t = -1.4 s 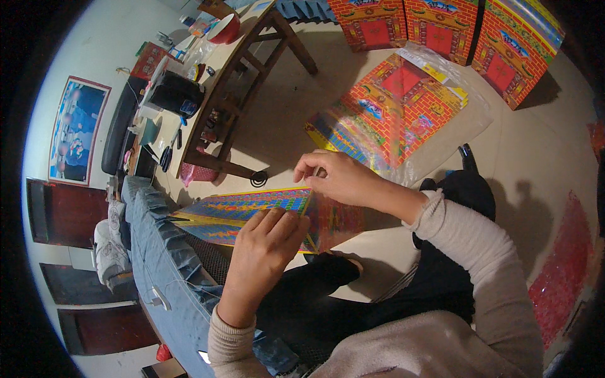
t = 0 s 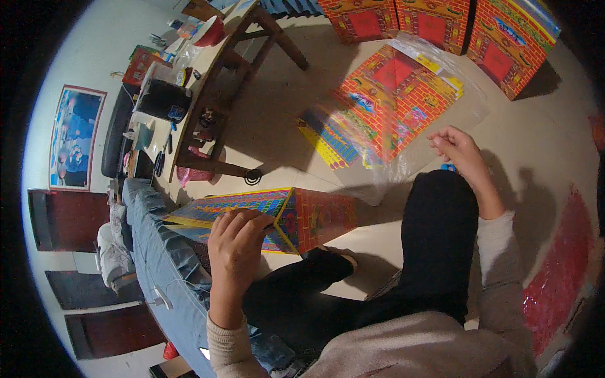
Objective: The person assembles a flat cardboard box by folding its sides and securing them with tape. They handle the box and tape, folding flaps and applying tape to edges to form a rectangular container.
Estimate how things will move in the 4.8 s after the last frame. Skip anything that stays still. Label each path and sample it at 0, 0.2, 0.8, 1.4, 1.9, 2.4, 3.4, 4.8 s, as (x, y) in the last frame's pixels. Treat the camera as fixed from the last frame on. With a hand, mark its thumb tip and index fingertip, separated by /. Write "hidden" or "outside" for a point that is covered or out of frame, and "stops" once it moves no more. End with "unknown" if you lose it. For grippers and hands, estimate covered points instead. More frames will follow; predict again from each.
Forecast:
colorful brick-patterned cardboard box with blue roof: (282, 219) (277, 221) (265, 227) (270, 221) (269, 219) (274, 218) (288, 215) (290, 214)
strip of clear tape: hidden (360, 151) (283, 196) (295, 189) hidden hidden hidden hidden
left hand: (265, 230)/(266, 218) (266, 226)/(267, 212) (273, 230)/(269, 220) (270, 232)/(271, 220) (267, 228)/(271, 216) (265, 226)/(265, 219) (236, 232)/(238, 224) (246, 234)/(243, 228)
right hand: (434, 140)/(429, 140) (365, 148)/(360, 147) (280, 193)/(293, 185) (289, 181)/(293, 177) (303, 202)/(287, 193) (299, 179)/(302, 170) (446, 186)/(446, 186) (436, 188)/(436, 189)

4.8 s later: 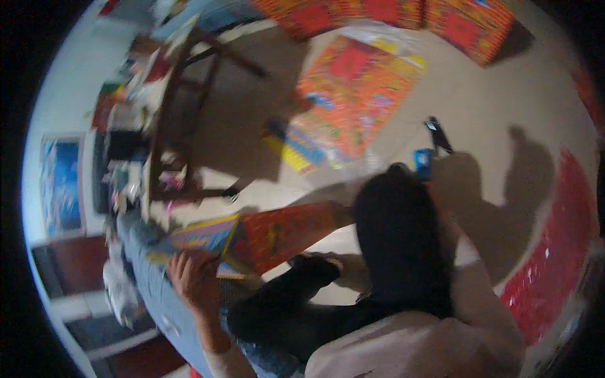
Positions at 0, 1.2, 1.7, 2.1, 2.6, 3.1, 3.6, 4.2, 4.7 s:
colorful brick-patterned cardboard box with blue roof: (248, 243) (221, 256) (222, 254) (221, 255) (222, 254) (217, 261) (212, 265) (210, 265) (214, 262)
strip of clear tape: hidden (242, 235) (242, 231) (241, 232) (245, 230) (227, 241) (225, 244) (223, 248) hidden
left hand: (213, 268)/(207, 265) (229, 254)/(222, 251) (225, 254)/(216, 249) (226, 254)/(220, 249) (225, 254)/(219, 252) (222, 256)/(210, 245) (220, 255)/(208, 240) (220, 251)/(213, 248) (220, 255)/(210, 251)
right hand: (411, 175)/(412, 176) (242, 229)/(245, 229) (243, 227)/(240, 229) (237, 230)/(239, 233) (235, 237)/(249, 241) (240, 244)/(231, 235) (240, 245)/(233, 239) (237, 248)/(228, 244) (238, 254)/(229, 249)

